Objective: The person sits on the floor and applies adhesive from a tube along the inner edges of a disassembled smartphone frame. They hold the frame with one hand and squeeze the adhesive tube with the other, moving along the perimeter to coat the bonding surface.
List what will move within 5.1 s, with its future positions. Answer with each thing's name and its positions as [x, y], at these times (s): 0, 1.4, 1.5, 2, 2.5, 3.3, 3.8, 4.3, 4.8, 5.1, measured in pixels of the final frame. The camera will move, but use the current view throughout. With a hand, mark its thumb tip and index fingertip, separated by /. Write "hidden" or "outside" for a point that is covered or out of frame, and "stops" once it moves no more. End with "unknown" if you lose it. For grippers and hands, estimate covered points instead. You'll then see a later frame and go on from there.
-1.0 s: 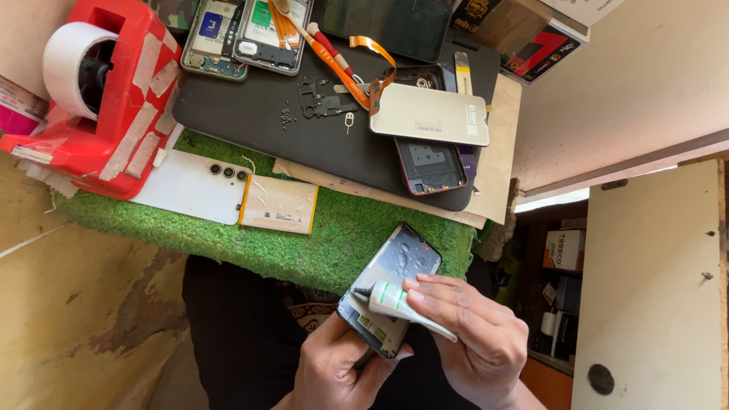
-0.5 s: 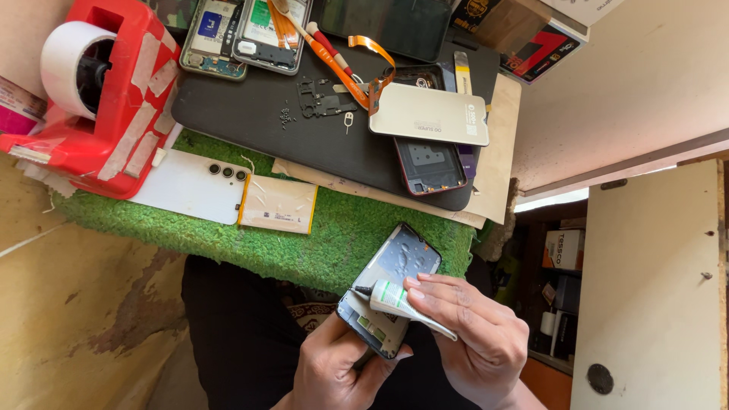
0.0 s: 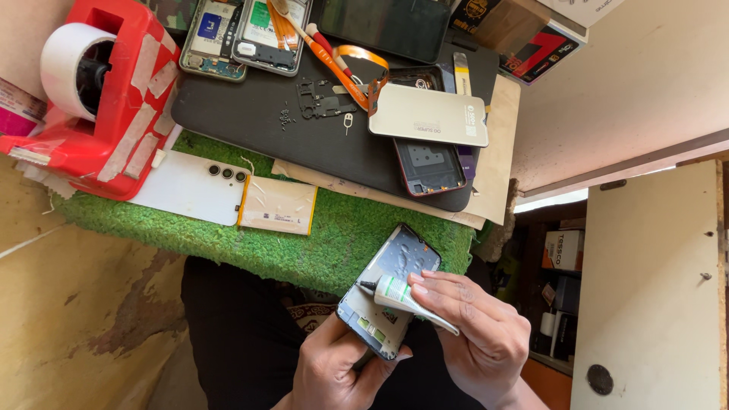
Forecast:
white and green adhesive tube: [406, 301] [413, 290] [412, 295] [407, 304] [416, 285] [409, 303] [416, 286] [421, 279] stops
right hand: [421, 303]/[418, 281] [434, 296]/[426, 276] [430, 301]/[425, 280] [421, 307]/[421, 287] [434, 292]/[428, 271] [425, 305]/[423, 286] [432, 293]/[427, 272] [436, 284]/[431, 266] stops

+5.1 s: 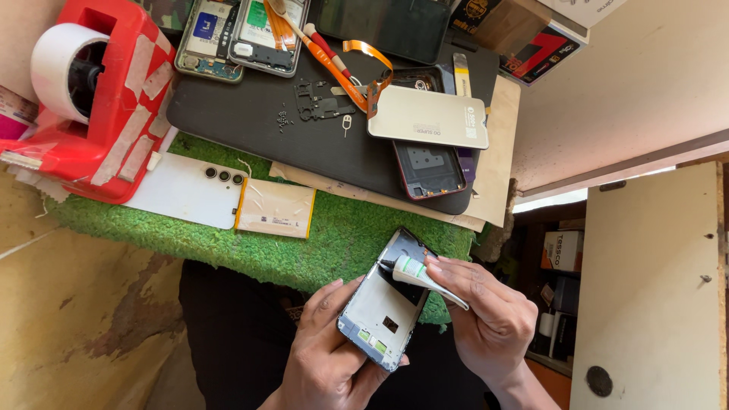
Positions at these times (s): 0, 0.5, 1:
white and green adhesive tube: [423, 278] [425, 273] [430, 261]
right hand: [440, 283]/[433, 263] [445, 280]/[435, 259] [450, 271]/[442, 250]

